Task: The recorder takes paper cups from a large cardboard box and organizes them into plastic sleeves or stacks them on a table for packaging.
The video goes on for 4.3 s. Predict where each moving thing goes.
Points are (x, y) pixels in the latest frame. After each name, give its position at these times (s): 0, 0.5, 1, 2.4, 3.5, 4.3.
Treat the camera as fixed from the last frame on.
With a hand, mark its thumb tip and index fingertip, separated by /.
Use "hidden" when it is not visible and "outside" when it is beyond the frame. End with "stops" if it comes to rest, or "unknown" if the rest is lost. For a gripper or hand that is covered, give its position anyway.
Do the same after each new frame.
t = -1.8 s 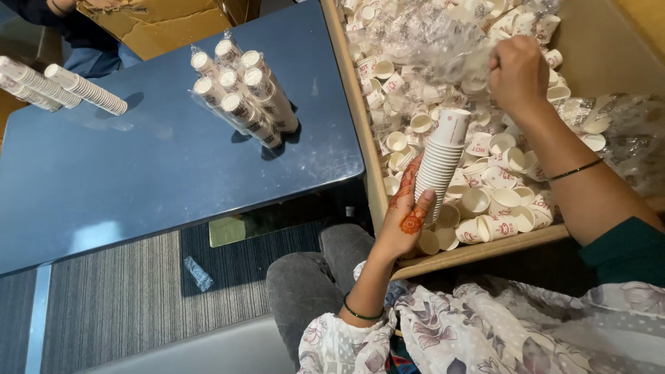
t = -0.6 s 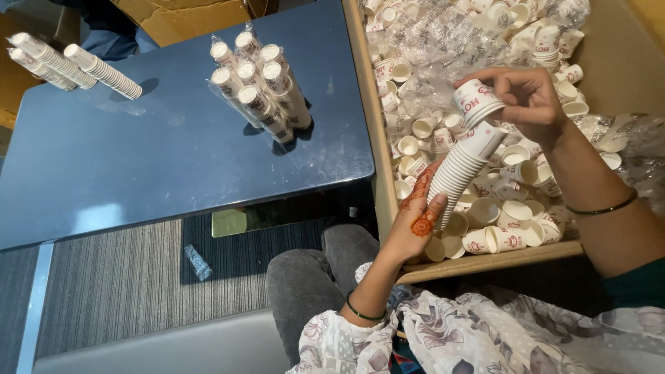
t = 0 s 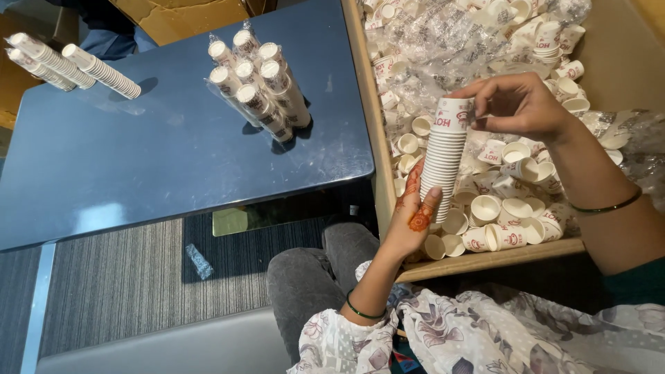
tall stack of paper cups: (443, 164) (310, 143) (319, 124) (328, 127) stops
short stack of paper cups: (453, 115) (283, 130) (312, 107) (322, 108) stops
clear printed plastic sleeve: hidden (456, 57) (446, 70) (607, 93) (351, 241) (349, 215)
left hand: (439, 186)/(429, 157) (339, 157)/(310, 150) (338, 139)/(313, 135) (422, 185)/(409, 164) (377, 190)/(339, 159) (343, 188)/(333, 191)
right hand: (479, 123)/(483, 118) (500, 61)/(511, 40) (486, 74)/(494, 47) (628, 70)/(610, 87) (382, 200)/(359, 189) (379, 149)/(381, 140)

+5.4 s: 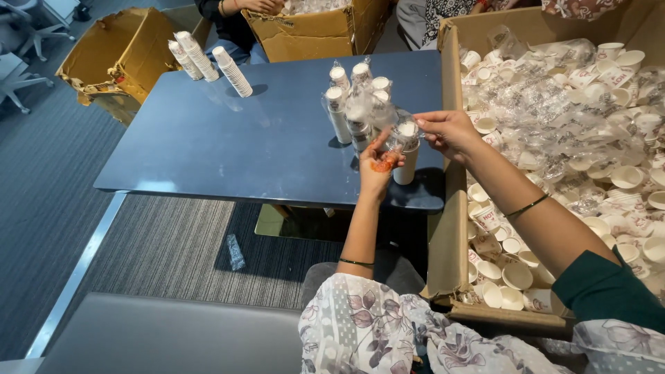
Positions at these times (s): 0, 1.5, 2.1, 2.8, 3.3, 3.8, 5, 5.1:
tall stack of paper cups: (406, 154) (404, 165) (489, 209) (462, 241) (436, 260) (396, 255) (414, 249) (420, 252)
clear printed plastic sleeve: (382, 116) (402, 162) (489, 210) (460, 240) (435, 259) (395, 253) (414, 250) (420, 253)
left hand: (399, 148)/(391, 129) (404, 192)/(397, 174) (409, 188)/(416, 159) (429, 187)/(430, 187) (400, 189)/(413, 191) (344, 190)/(367, 197) (385, 189)/(387, 199) (387, 194)/(391, 206)
right hand: (419, 122)/(414, 119) (407, 162)/(415, 165) (435, 153)/(424, 153) (450, 161)/(440, 167) (416, 173)/(415, 174) (414, 174)/(411, 176) (407, 198)/(407, 203) (406, 201)/(408, 207)

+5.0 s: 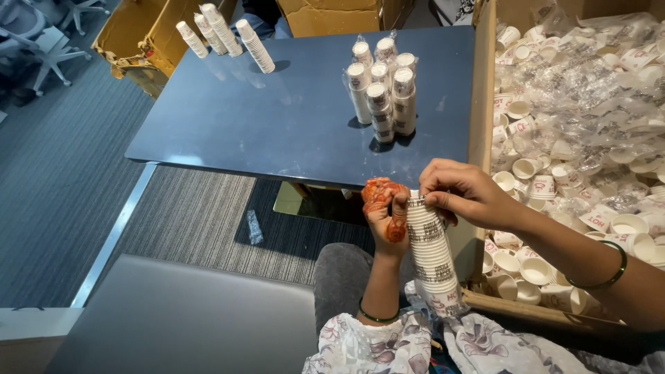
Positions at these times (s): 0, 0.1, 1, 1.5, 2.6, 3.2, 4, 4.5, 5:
tall stack of paper cups: (432, 255) (439, 258) (373, 205) (411, 165) (423, 81) stops
clear printed plastic sleeve: (432, 255) (439, 258) (375, 205) (413, 165) (423, 79) stops
left hand: (405, 189)/(406, 198) (406, 194)/(410, 205) (313, 191)/(339, 191) (351, 179)/(367, 177) (389, 183)/(388, 176) (511, 215)/(509, 205) (546, 262)/(538, 226) (548, 261)/(541, 230) (519, 229)/(489, 184)
right hand: (429, 198)/(427, 204) (427, 201)/(429, 208) (410, 230)/(407, 187) (436, 176)/(441, 143) (444, 72)/(447, 35) (586, 146)/(588, 132) (544, 177)/(555, 146) (583, 171)/(580, 147) (506, 194)/(482, 181)

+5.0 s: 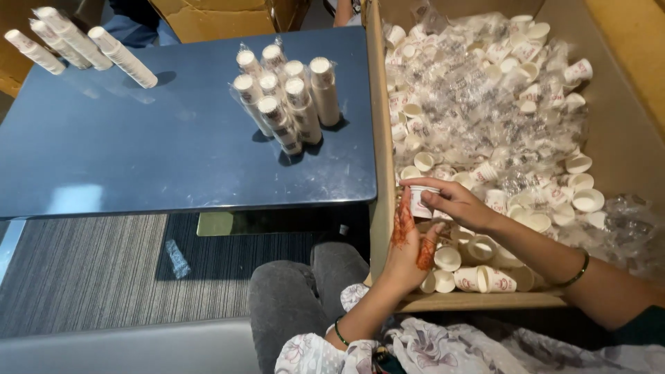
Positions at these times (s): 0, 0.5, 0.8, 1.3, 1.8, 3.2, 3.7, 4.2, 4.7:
stack of paper cups: (423, 201) (421, 221) (434, 221) (419, 210) (423, 215) (439, 220) (442, 220) (436, 218) (435, 219)
few nested paper cups: hidden hidden hidden (438, 179) (431, 209) hidden hidden hidden hidden
left hand: (442, 229)/(408, 191) (435, 230)/(422, 222) (438, 235)/(438, 223) (421, 225)/(402, 216) (425, 231)/(415, 199) (441, 237)/(434, 207) (441, 238)/(435, 207) (437, 236)/(432, 207) (436, 236)/(431, 207)
right hand: (425, 197)/(403, 185) (435, 211)/(429, 200) (454, 245)/(449, 229) (446, 194)/(433, 166) (443, 224)/(425, 195) (438, 231)/(432, 210) (460, 248)/(449, 228) (459, 227)/(460, 205) (450, 170)/(440, 145)

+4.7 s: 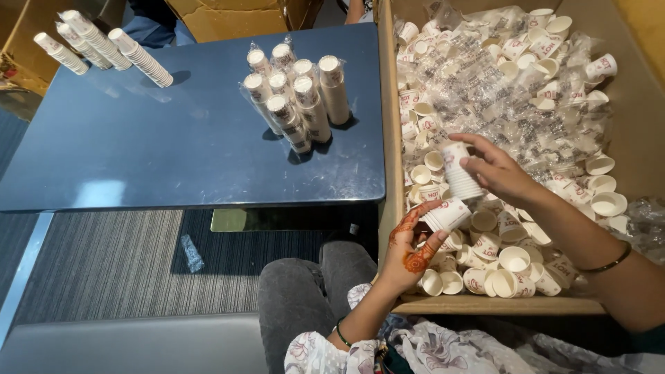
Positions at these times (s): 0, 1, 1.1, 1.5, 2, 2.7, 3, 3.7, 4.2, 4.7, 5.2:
stack of paper cups: (446, 216) (435, 217) (438, 218) (452, 229) (445, 222) (449, 216) (448, 216) (444, 210) (441, 209) (451, 212) (458, 219)
short stack of paper cups: (460, 171) (442, 199) (445, 200) (460, 211) hidden hidden hidden hidden hidden hidden hidden
paper cup with red print: hidden hidden hidden (468, 182) (454, 194) (459, 190) (457, 190) hidden hidden hidden hidden
paper cup with red print: hidden hidden hidden hidden hidden (484, 180) (474, 162) (451, 180) (446, 179) (461, 185) hidden
few nested paper cups: hidden hidden hidden hidden hidden hidden hidden hidden hidden (471, 148) (473, 194)
left hand: (446, 233)/(442, 204) (441, 223)/(433, 196) (442, 224)/(438, 200) (450, 230)/(448, 215) (443, 226)/(440, 207) (449, 227)/(440, 190) (448, 226)/(438, 191) (448, 226)/(433, 189) (438, 222)/(426, 187) (446, 223)/(439, 188) (456, 235)/(451, 201)
right hand: (462, 166)/(452, 141) (461, 190)/(450, 174) (460, 176)/(450, 161) (475, 174)/(475, 168) (487, 189)/(485, 186) (482, 184)/(495, 184) (485, 172)/(480, 146) (487, 173)/(468, 172) (449, 234)/(447, 227) (504, 156)/(492, 140) (464, 172)/(455, 164)

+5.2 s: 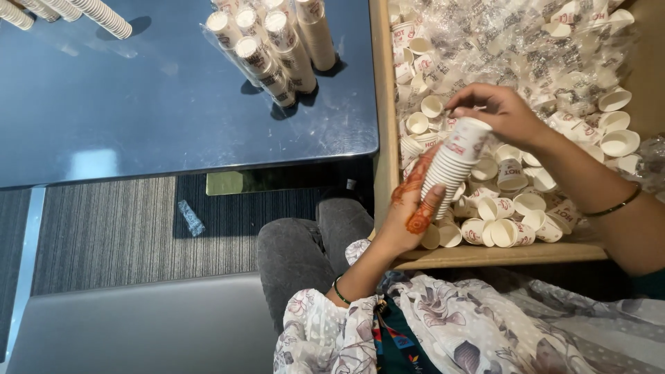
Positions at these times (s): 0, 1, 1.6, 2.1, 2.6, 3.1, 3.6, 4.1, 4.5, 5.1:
stack of paper cups: (451, 169) (438, 164) (443, 165) (435, 154) (434, 150) (451, 157) (453, 156) (446, 149) (461, 153) (416, 135)
few nested paper cups: (468, 139) (448, 133) (455, 134) hidden hidden hidden hidden hidden hidden hidden
short stack of paper cups: hidden hidden (472, 87) (444, 114) (440, 110) (464, 121) hidden hidden hidden hidden
paper cup with red print: hidden hidden hidden hidden hidden (497, 60) (471, 114) (460, 106) (482, 116) hidden
few nested paper cups: hidden hidden hidden hidden hidden hidden hidden hidden (523, 49) (415, 93)
left hand: (448, 187)/(443, 150) (427, 178)/(426, 142) (431, 180)/(431, 142) (431, 176)/(422, 140) (428, 174)/(420, 143) (437, 180)/(432, 148) (442, 183)/(438, 152) (435, 177)/(431, 145) (443, 181)/(441, 150) (423, 174)/(413, 142)
right hand: (459, 114)/(450, 107) (424, 149)/(421, 137) (492, 75)/(483, 67) (480, 96)/(461, 89) (447, 165)/(436, 158) (480, 83)/(479, 58) (481, 134)/(442, 124) (459, 186)/(451, 179) (521, 60)/(502, 59) (568, 20)/(523, 32)

